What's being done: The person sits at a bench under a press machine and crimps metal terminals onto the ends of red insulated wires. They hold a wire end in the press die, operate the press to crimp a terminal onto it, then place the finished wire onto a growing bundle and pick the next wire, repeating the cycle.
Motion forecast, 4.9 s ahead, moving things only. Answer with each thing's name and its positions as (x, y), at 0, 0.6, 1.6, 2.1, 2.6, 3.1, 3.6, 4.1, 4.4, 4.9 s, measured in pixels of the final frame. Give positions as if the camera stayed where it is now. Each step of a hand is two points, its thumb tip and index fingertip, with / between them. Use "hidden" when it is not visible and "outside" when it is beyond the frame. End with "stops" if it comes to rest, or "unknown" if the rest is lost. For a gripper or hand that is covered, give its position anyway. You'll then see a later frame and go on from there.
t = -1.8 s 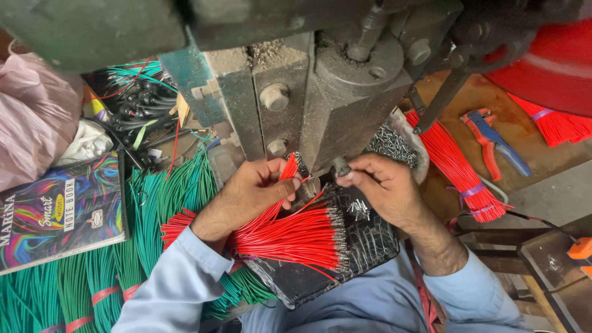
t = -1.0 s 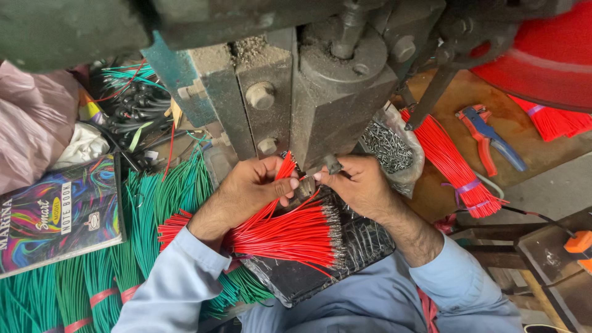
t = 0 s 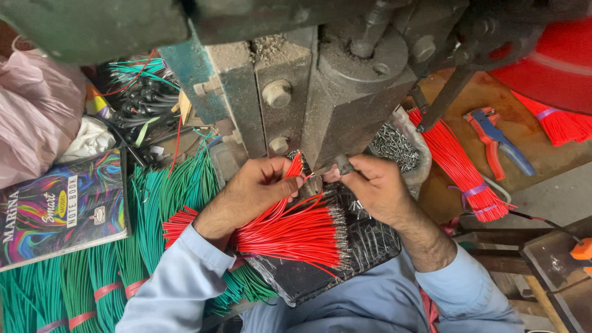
right hand: (342, 175)/(334, 173) (330, 175)/(323, 167) (350, 175)/(341, 170) (328, 177)/(331, 176) (337, 188)/(331, 182) (355, 191)/(356, 184) (335, 177)/(335, 173) (326, 176)/(329, 177) (326, 179)/(324, 176) (361, 202)/(361, 190)

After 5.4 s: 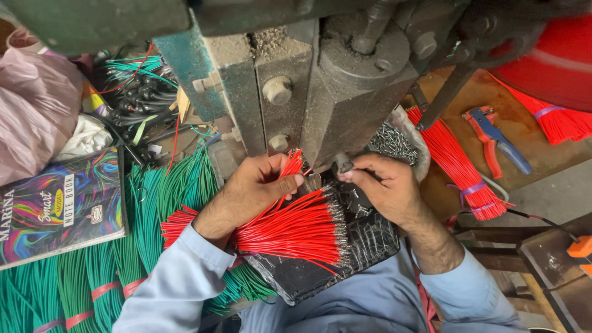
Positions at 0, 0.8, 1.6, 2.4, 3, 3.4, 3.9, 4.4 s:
right hand: (351, 174)/(350, 171) (325, 178)/(326, 177) (349, 172)/(344, 165) (326, 179)/(324, 177) (351, 191)/(347, 184) (342, 175)/(334, 170) (326, 177)/(331, 178) (326, 182)/(322, 175)

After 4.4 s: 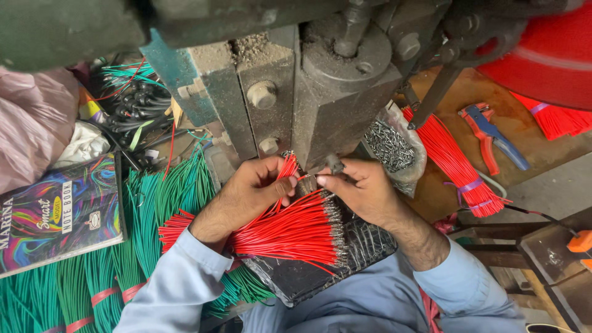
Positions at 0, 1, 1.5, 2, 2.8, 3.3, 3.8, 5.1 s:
right hand: (323, 183)/(320, 176) (339, 177)/(332, 171) (329, 174)/(324, 171) (367, 195)/(364, 186) (325, 176)/(330, 176) (324, 177)/(325, 176) (371, 210)/(364, 198) (328, 177)/(324, 172)

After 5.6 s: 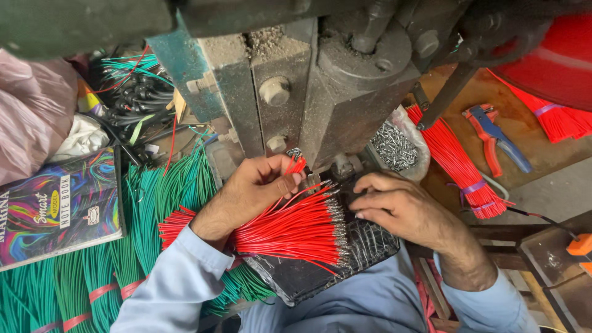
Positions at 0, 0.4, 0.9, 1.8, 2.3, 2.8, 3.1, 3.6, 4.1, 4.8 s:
left hand: (299, 180)/(299, 183) (297, 180)/(300, 179) (301, 188)/(303, 185) (303, 193)/(293, 188) (291, 173)/(295, 175) (310, 214)/(307, 203) (307, 212)/(303, 210) (300, 187)/(299, 187) (298, 181)/(301, 184) (299, 186)/(299, 185)
right hand: (362, 216)/(355, 207) (351, 172)/(347, 169) (326, 176)/(331, 176) (362, 163)/(357, 156) (392, 149)/(390, 143) (364, 205)/(359, 200) (363, 205)/(363, 200) (350, 179)/(353, 173) (327, 174)/(332, 175) (331, 188)/(325, 180)

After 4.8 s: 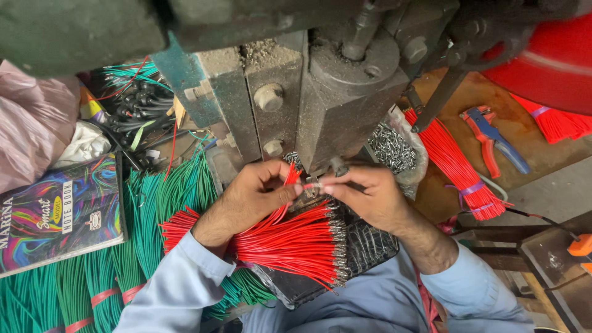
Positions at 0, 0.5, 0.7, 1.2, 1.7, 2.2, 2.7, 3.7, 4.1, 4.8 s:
right hand: (330, 191)/(324, 183) (372, 199)/(369, 189) (359, 207)/(359, 200) (363, 175)/(356, 172) (326, 176)/(330, 177) (323, 179)/(325, 178) (359, 201)/(355, 192) (325, 178)/(330, 180) (326, 183)/(323, 178) (359, 204)/(358, 199)

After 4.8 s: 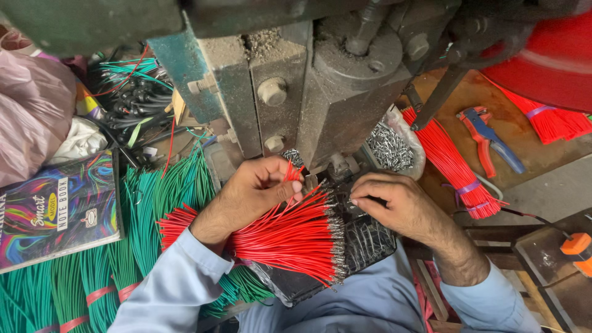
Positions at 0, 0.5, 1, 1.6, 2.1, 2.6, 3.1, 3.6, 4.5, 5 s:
right hand: (357, 203)/(356, 198) (330, 175)/(330, 173) (324, 177)/(328, 178) (357, 199)/(352, 191) (359, 188)/(353, 181) (357, 194)/(350, 183) (331, 174)/(329, 173) (323, 177)/(325, 177) (331, 175)/(330, 173) (329, 175)/(326, 173)

